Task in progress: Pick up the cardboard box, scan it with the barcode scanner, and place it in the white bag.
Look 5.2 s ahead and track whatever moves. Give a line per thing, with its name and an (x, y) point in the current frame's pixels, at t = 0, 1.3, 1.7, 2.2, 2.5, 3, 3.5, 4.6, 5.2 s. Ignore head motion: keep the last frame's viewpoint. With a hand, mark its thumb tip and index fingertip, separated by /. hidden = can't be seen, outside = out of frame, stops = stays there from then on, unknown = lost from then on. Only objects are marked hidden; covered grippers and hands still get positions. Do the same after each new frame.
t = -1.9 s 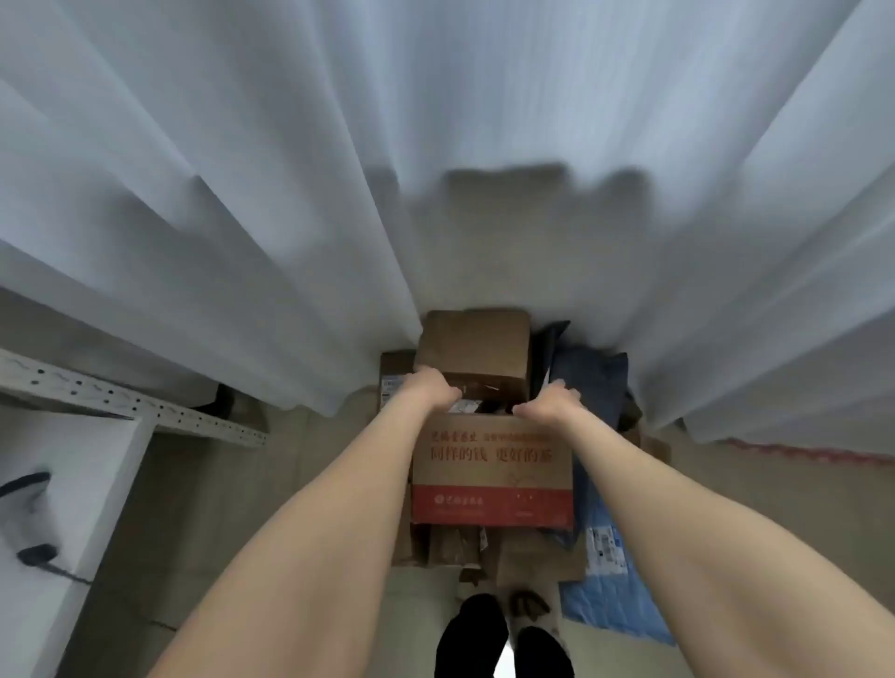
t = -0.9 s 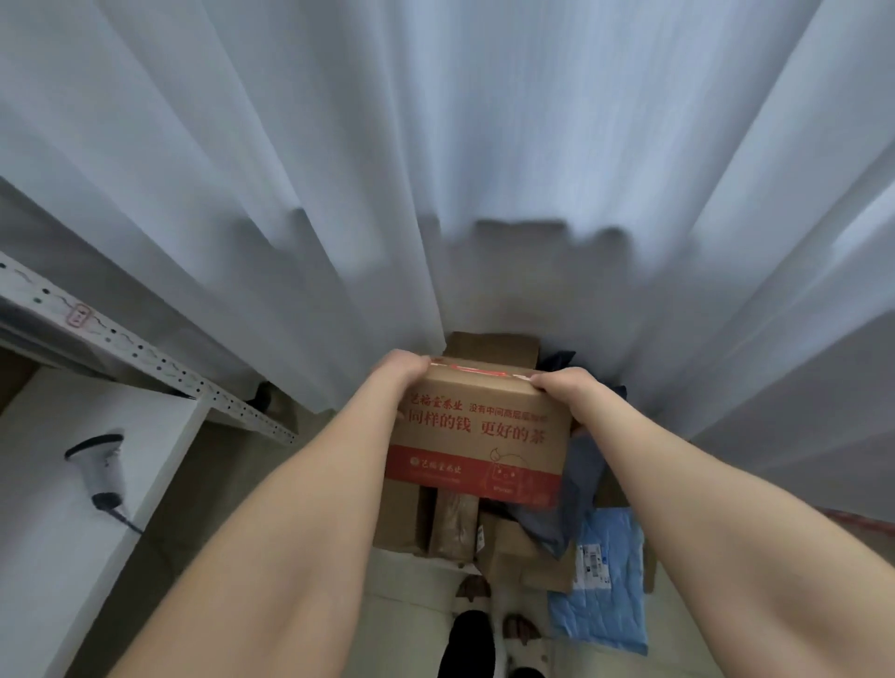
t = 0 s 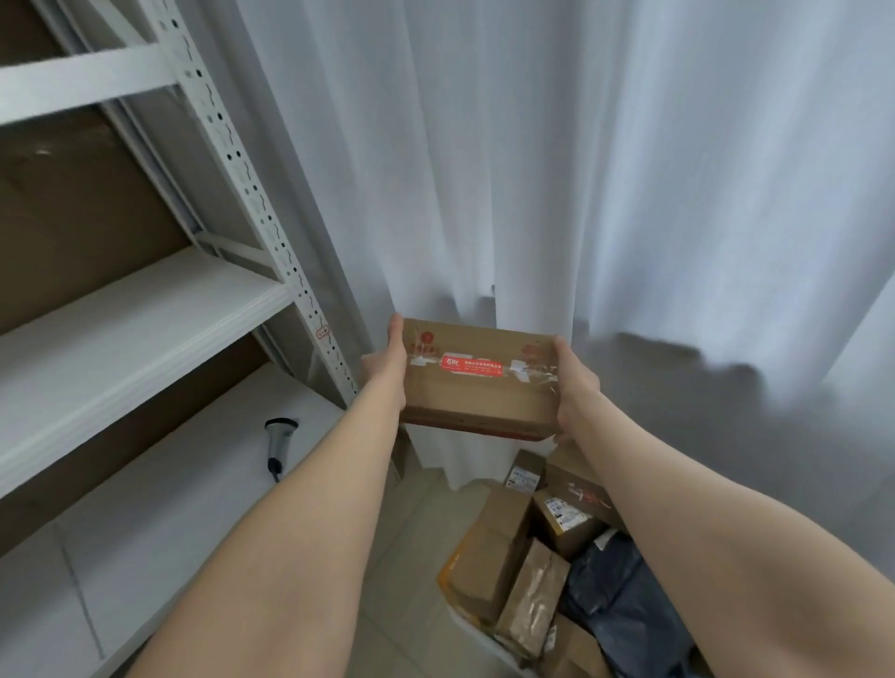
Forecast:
red and brown cardboard box: (480, 377) (227, 329) (205, 354) (243, 359) (261, 341) (235, 436) (246, 439) (222, 457) (244, 430)
grey corded barcode scanner: (278, 442) (278, 442) (278, 442) (278, 442) (278, 442) (278, 442) hidden (288, 438) (315, 410)
left hand: (395, 308)/(398, 354) (173, 308)/(143, 333) (104, 336)/(162, 361) (194, 368)/(214, 393) (229, 369)/(257, 400) (204, 429)/(229, 457) (224, 443)/(233, 461) (196, 464)/(204, 470) (218, 435)/(223, 448)
right hand: (553, 332)/(550, 371) (300, 341)/(323, 358) (275, 361)/(293, 376) (281, 345)/(322, 384) (269, 353)/(309, 371) (278, 412)/(276, 428) (270, 421)/(283, 431) (281, 453)/(279, 454) (296, 418)/(301, 421)

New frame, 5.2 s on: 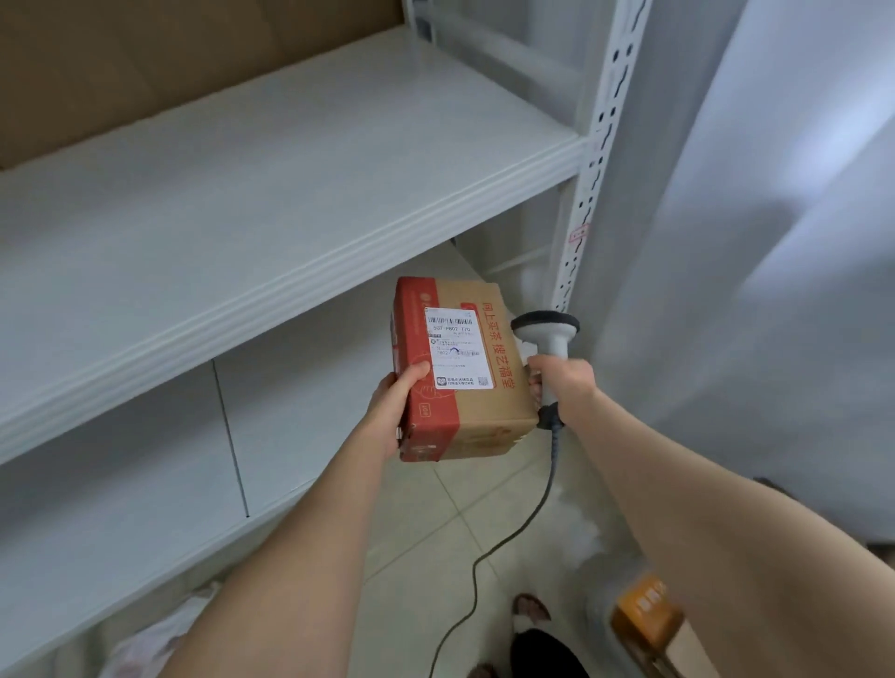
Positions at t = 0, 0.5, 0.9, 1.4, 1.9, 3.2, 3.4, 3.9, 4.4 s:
red and brown cardboard box: (461, 366) (518, 430) (567, 445) (516, 413) (496, 416) (491, 418) (496, 422) (490, 434) (483, 471)
grey corded barcode scanner: (548, 356) (662, 463) (812, 540) (858, 667) outside outside (842, 669) outside outside
left hand: (428, 365)/(423, 375) (480, 459)/(458, 427) (534, 489)/(489, 434) (499, 458)/(434, 399) (477, 454)/(420, 402) (467, 455)/(414, 401) (473, 459)/(420, 403) (465, 474)/(413, 411) (456, 518)/(403, 439)
right hand: (526, 366)/(533, 372) (611, 439)/(620, 437) (729, 476)/(725, 483) (733, 601)/(735, 603) (733, 611)/(736, 621) (702, 594)/(696, 597) (694, 570)/(688, 575) (718, 565)/(708, 580) (750, 662)/(747, 675)

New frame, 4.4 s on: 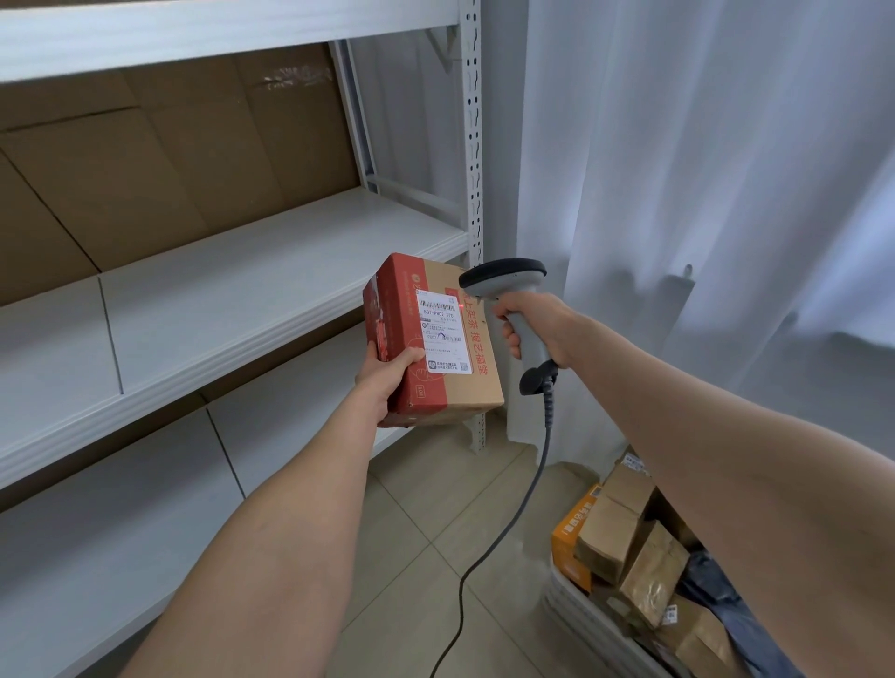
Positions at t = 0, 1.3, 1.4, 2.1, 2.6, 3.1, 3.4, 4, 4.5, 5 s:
red and brown cardboard box: (432, 338) outside outside outside outside outside outside outside hidden hidden
grey corded barcode scanner: (516, 313) (312, 596) (259, 633) outside outside outside outside outside (329, 653) (628, 658)
left hand: (423, 347)/(397, 341) (153, 659)/(138, 677) outside outside outside outside outside outside (255, 630)/(268, 617) (523, 584)/(521, 557)
right hand: (495, 314)/(496, 320) (271, 633)/(299, 603) (216, 674)/(251, 641) outside outside outside outside outside (305, 645)/(309, 649) (595, 637)/(598, 646)

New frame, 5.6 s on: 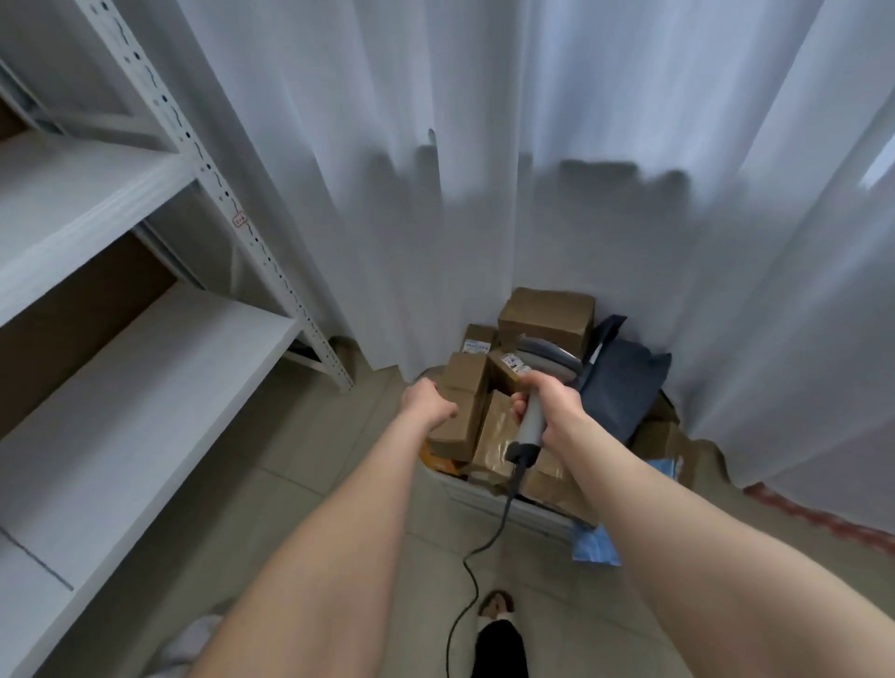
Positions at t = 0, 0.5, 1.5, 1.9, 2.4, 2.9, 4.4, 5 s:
grey corded barcode scanner: (540, 387) (521, 385) (525, 303) (470, 269) (415, 265) (349, 294) (264, 393) (201, 432)
long narrow brown cardboard box: (459, 403) (459, 403) (436, 297) (403, 264) (299, 311) (267, 371) (176, 366) (135, 390)
left hand: (457, 409)/(431, 387) (481, 414)/(437, 380) (416, 286)/(430, 307) (361, 276)/(379, 271) (252, 404)/(258, 328) (239, 346)/(198, 254) (176, 413)/(95, 341) (125, 440)/(39, 366)
right hand: (518, 380)/(515, 387) (505, 378)/(505, 383) (500, 292)/(509, 304) (433, 266)/(446, 266) (376, 241)/(377, 250) (290, 294)/(299, 292) (252, 421)/(252, 428) (191, 464)/(194, 472)

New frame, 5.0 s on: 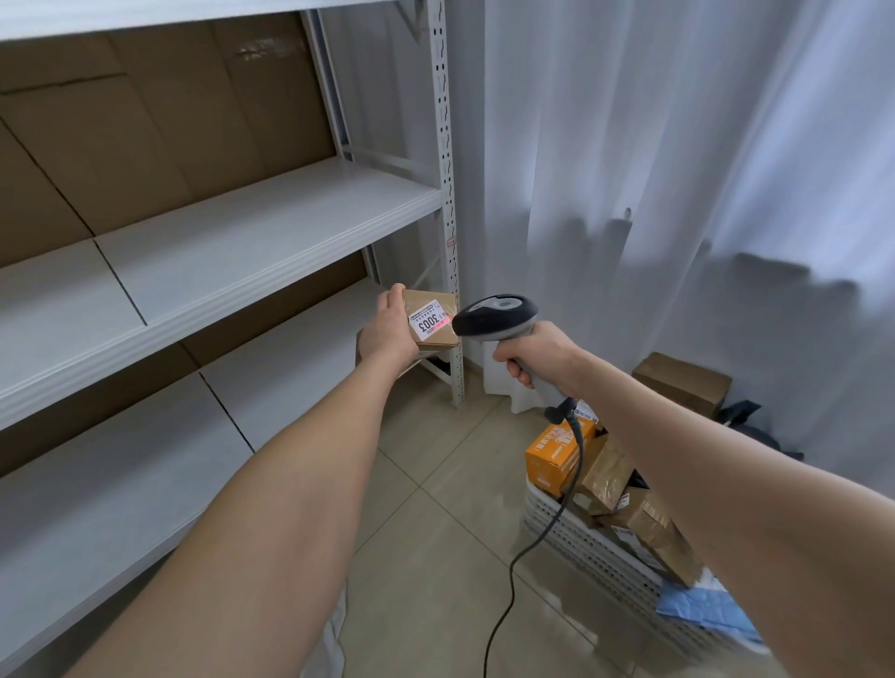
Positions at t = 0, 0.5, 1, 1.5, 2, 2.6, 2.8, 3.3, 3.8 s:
grey corded barcode scanner: (512, 341) (508, 344) (533, 353) (462, 417) (238, 516) (140, 617) (168, 637) (226, 645) (233, 650)
long narrow brown cardboard box: (429, 320) (417, 327) (442, 336) (368, 471) (102, 622) outside outside outside outside
left hand: (425, 345)/(401, 288) (417, 350)/(391, 292) (432, 359)/(400, 297) (367, 436)/(311, 403) (136, 538)/(70, 527) (44, 603)/(6, 626) (98, 620)/(84, 646) (198, 674)/(191, 677) outside
right hand: (499, 358)/(500, 362) (494, 359)/(495, 364) (518, 369)/(519, 375) (433, 428)/(434, 428) (197, 526)/(213, 524) (108, 636)/(116, 629) (139, 661)/(148, 642) (203, 657)/(215, 659) (211, 664)/(225, 661)

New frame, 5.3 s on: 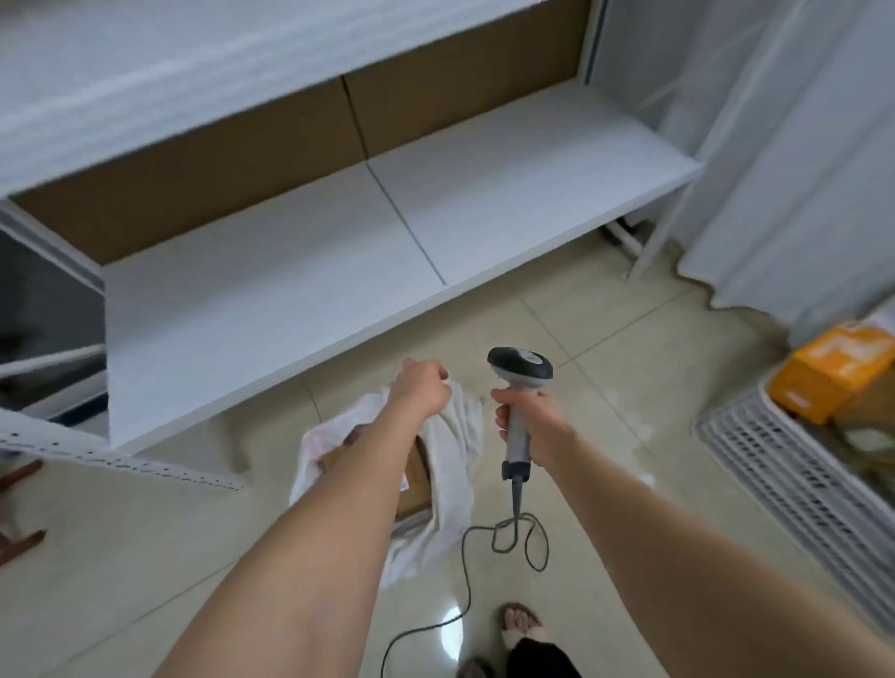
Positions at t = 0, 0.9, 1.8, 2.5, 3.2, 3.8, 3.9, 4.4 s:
grey corded barcode scanner: (519, 397) outside outside outside outside outside outside outside
left hand: (441, 383)/(444, 371) outside outside outside outside outside outside outside
right hand: (491, 404)/(499, 403) outside outside outside outside outside outside outside

